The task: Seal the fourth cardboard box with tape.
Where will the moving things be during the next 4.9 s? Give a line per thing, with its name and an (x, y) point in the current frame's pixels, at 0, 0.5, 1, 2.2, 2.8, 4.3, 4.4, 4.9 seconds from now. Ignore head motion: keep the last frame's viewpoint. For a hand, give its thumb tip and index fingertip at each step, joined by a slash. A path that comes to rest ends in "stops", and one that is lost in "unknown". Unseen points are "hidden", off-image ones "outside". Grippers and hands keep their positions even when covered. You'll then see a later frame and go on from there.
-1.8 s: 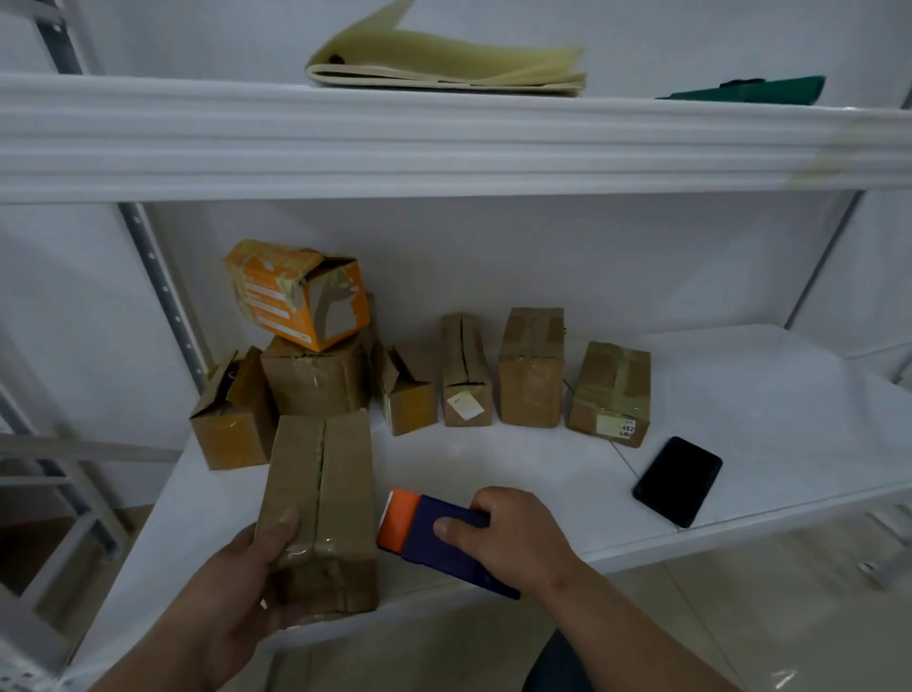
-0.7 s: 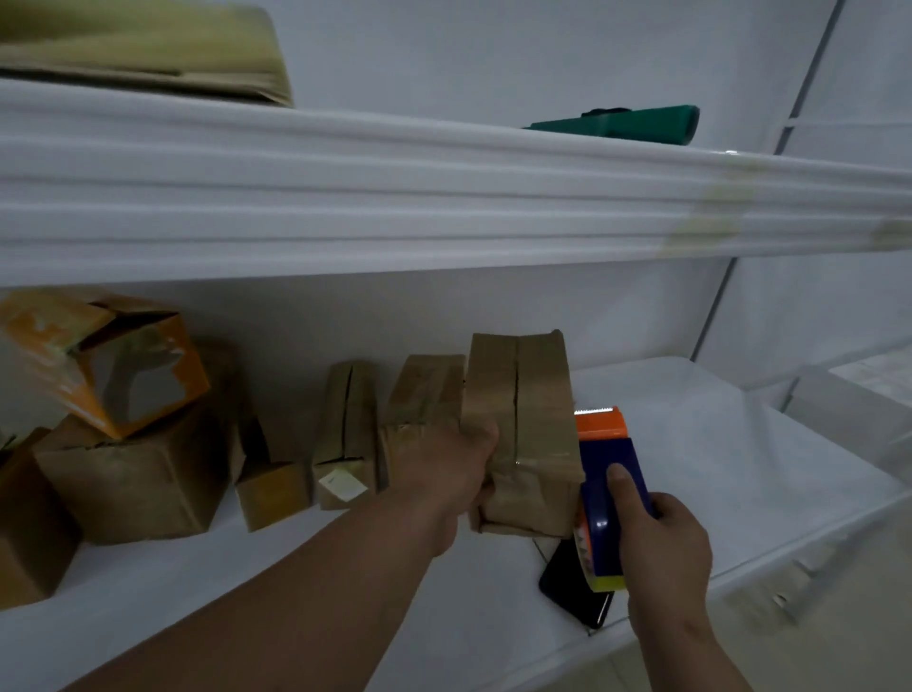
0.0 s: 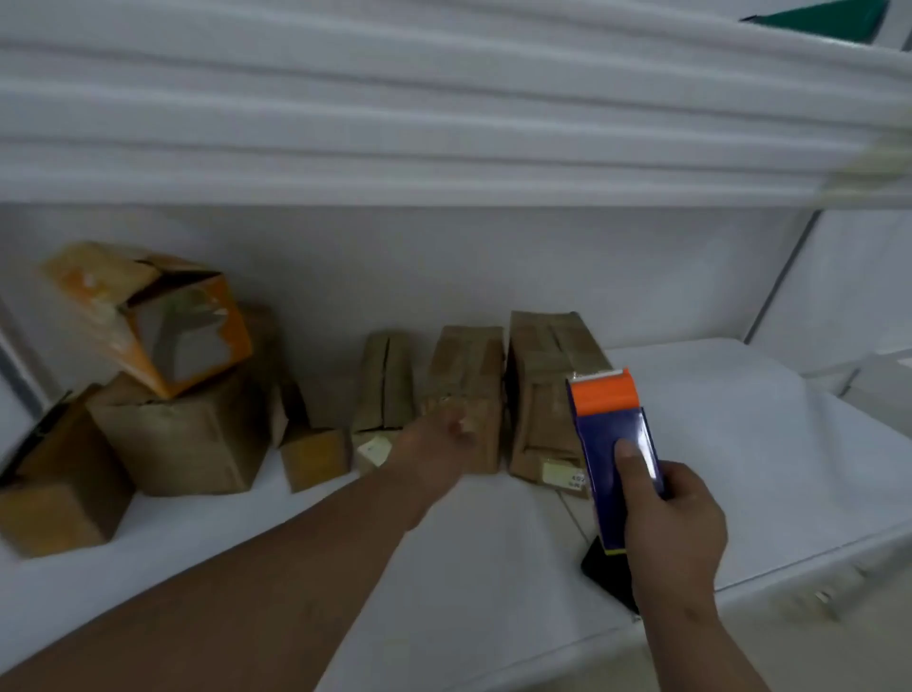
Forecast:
blue and orange tape dispenser: (616, 457) (455, 483) (448, 475) (386, 599) outside outside outside (224, 614)
long narrow brown cardboard box: (385, 397) (385, 397) (385, 393) (163, 687) outside outside stops
left hand: (467, 432)/(463, 410) (332, 479)/(327, 457) (374, 462)/(392, 421) outside/(26, 664) outside/(92, 630) outside outside outside
right hand: (628, 442)/(620, 481) (458, 452)/(471, 494) (450, 451)/(466, 488) (385, 560)/(401, 603) (249, 690)/outside outside outside (170, 616)/(235, 592)

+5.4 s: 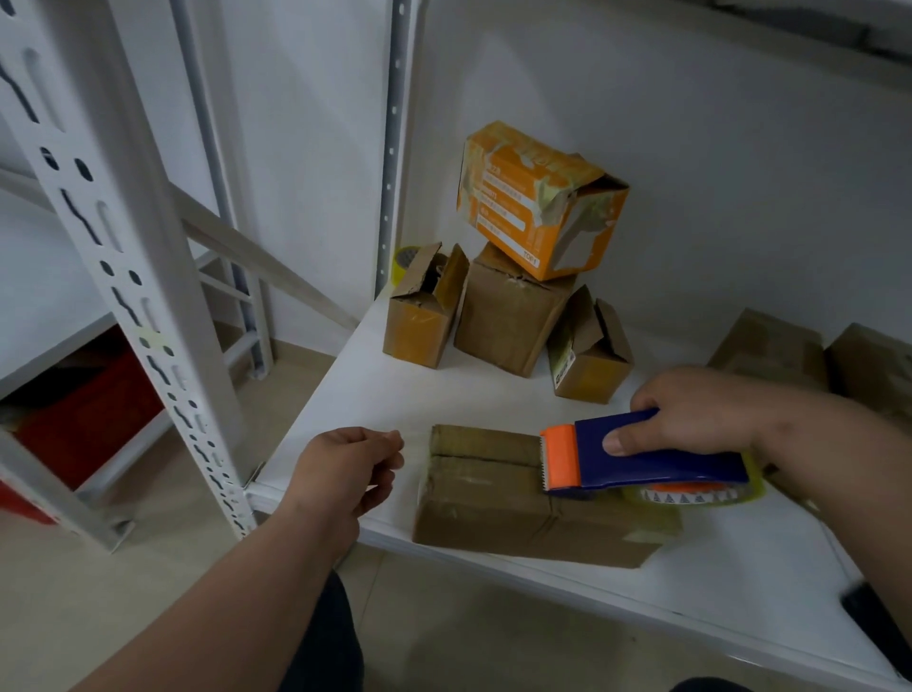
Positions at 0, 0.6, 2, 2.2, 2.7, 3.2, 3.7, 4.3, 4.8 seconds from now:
blue and orange tape dispenser: (641, 457) (629, 461) (667, 461) (769, 471) (773, 492) (751, 496) (789, 529) (777, 529) (709, 528)
long narrow brown cardboard box: (534, 499) (534, 499) (570, 502) (575, 499) (564, 491) (560, 492) (541, 485) (524, 484) (533, 478)
left hand: (398, 437)/(401, 444) (414, 456)/(424, 460) (525, 522)/(508, 406) (520, 526)/(511, 409) (490, 509)/(492, 404) (503, 522)/(513, 420) (478, 495)/(485, 401) (466, 487)/(494, 409) (552, 519)/(542, 422)
right hand: (592, 440)/(631, 439) (577, 446)/(615, 444) (633, 442)/(659, 452) (728, 448)/(753, 465) (743, 463)/(752, 483) (706, 471)/(740, 485) (780, 511)/(763, 518) (739, 502)/(760, 517) (666, 501)/(699, 512)

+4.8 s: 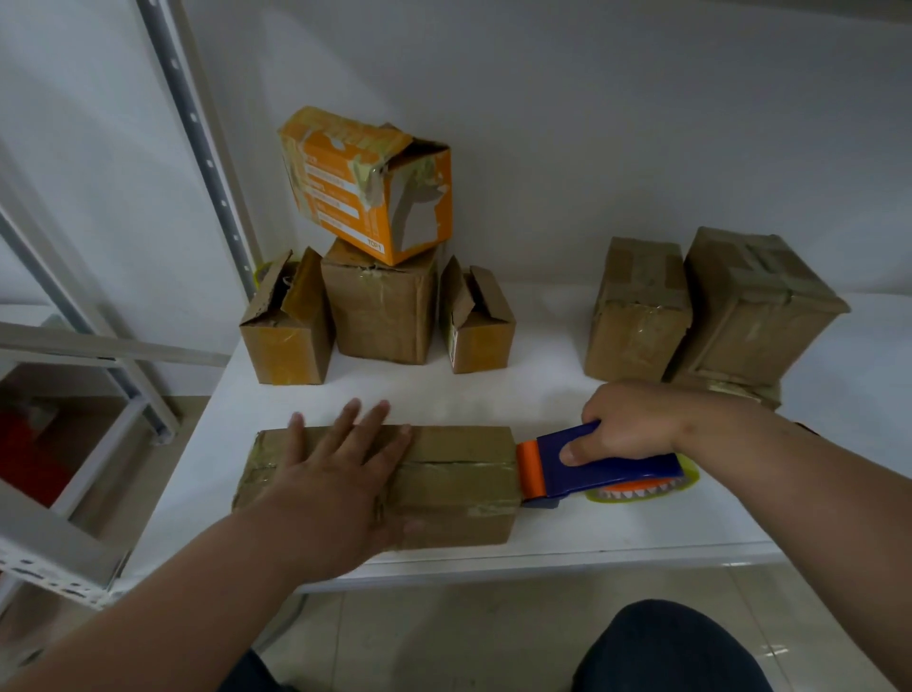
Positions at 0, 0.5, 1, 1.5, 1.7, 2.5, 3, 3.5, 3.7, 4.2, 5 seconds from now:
blue and orange tape dispenser: (598, 465) (599, 468) (596, 470) (598, 492) (600, 493) (609, 480) (591, 507) (600, 581) (590, 615) (562, 672) (585, 606)
long narrow brown cardboard box: (382, 485) (379, 482) (378, 485) (380, 485) (381, 483) (423, 461) (426, 458) (403, 482) stops
left hand: (430, 515)/(416, 413) (497, 528)/(487, 426) (515, 505)/(503, 409) (520, 508)/(504, 412) (516, 508)/(505, 411) (520, 542)/(540, 477) (454, 557)/(454, 479) (475, 478)/(492, 482) (483, 536)/(498, 542) (450, 557)/(457, 592) (324, 505)/(330, 540)
right hand: (554, 453)/(590, 451) (553, 454)/(592, 456) (552, 457)/(590, 456) (558, 461)/(575, 468) (563, 460)/(578, 471) (602, 443)/(633, 489) (592, 473)/(625, 517) (624, 584)/(606, 569) (634, 633)/(598, 594) outside/(569, 622) (598, 616)/(602, 586)

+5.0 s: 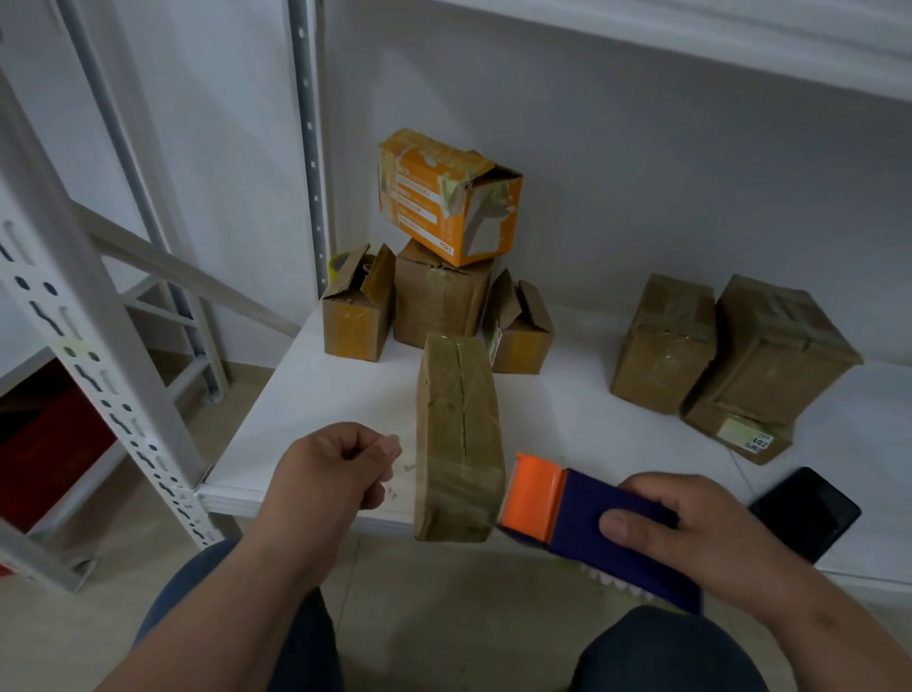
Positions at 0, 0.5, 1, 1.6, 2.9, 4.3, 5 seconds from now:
blue and orange tape dispenser: (598, 531) (612, 472) (630, 475) (608, 476) (586, 485) (633, 468) (621, 457)
long narrow brown cardboard box: (459, 437) (459, 437) (459, 437) (459, 437) (476, 411) (463, 429) (455, 431)
left hand: (394, 437)/(397, 464) (394, 430)/(398, 457) (394, 446)/(396, 471) (405, 468)/(406, 485) (515, 512)/(497, 414) (420, 463)/(446, 411) (504, 489)/(496, 414)
right hand: (611, 523)/(612, 530) (589, 442)/(610, 469) (596, 450)/(617, 461) (569, 454)/(595, 459) (550, 467)/(577, 467) (619, 435)/(638, 467) (615, 427)/(632, 455)

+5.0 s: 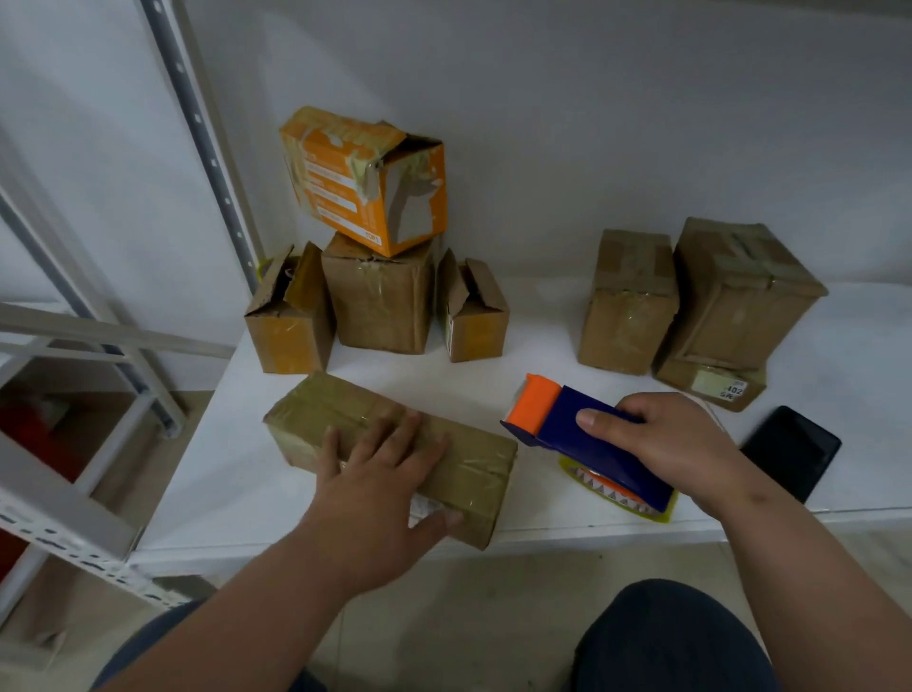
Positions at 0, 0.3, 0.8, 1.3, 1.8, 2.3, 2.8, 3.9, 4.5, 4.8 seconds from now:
blue and orange tape dispenser: (589, 442) (579, 448) (580, 470) (568, 489) (564, 512) (538, 501) (612, 470) (573, 459) (576, 481) (573, 487)
long narrow brown cardboard box: (392, 457) (417, 455) (423, 448) (407, 466) (407, 466) (407, 466) (407, 466) (407, 466) (434, 441) (433, 441)
left hand: (465, 503)/(449, 416) (488, 500)/(460, 427) (455, 525)/(470, 441) (488, 437)/(499, 448) (452, 459)/(472, 476) (416, 451)/(426, 465) (355, 462)/(358, 472) (391, 508)/(396, 519) (387, 489)/(404, 464) (378, 493)/(378, 429)
right hand: (578, 412)/(601, 437) (568, 423)/(591, 447) (570, 444)/(592, 469) (592, 482)/(568, 481) (575, 503)/(569, 504) (536, 497)/(542, 487) (587, 454)/(602, 459) (537, 448)/(562, 444) (537, 464)/(568, 472) (535, 465)/(561, 471)

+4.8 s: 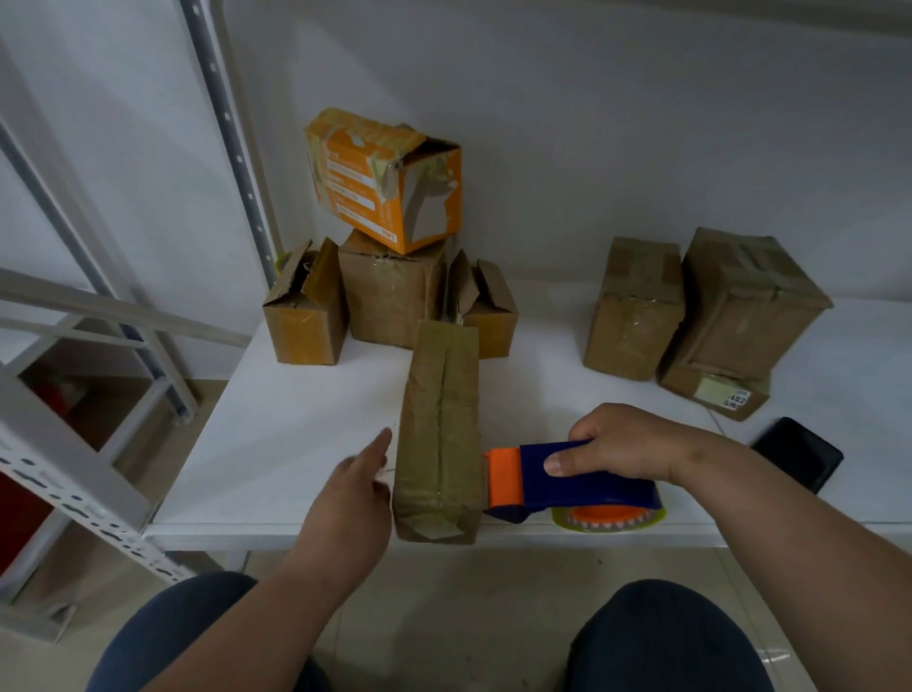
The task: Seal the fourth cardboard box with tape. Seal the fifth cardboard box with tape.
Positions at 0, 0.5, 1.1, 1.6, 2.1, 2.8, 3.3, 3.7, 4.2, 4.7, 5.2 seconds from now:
blue and orange tape dispenser: (573, 482) (568, 483) (582, 492) (570, 495) (571, 489) (608, 472) (644, 437) (642, 387) (626, 334) (525, 276) (526, 303)
long narrow brown cardboard box: (439, 432) (440, 427) (441, 429) (441, 428) (441, 424) (483, 453) (542, 402) (558, 351) (567, 309) stops
left hand: (384, 480)/(386, 418) (481, 505)/(457, 418) (479, 508)/(460, 419) (477, 510)/(456, 422) (501, 492)/(464, 432) (521, 535)/(490, 439) (571, 481)/(548, 396) (555, 406)/(554, 346) (509, 303)/(498, 282) (427, 172)/(390, 121) (386, 158)/(387, 135)
right hand: (537, 459)/(562, 467) (536, 461)/(566, 470) (550, 464)/(572, 482) (531, 459)/(550, 475) (535, 456)/(575, 474) (611, 441)/(628, 481) (651, 413)/(666, 453) (648, 363)/(662, 400) (634, 313)/(649, 353) (530, 253)/(545, 297) (529, 282)/(541, 320)

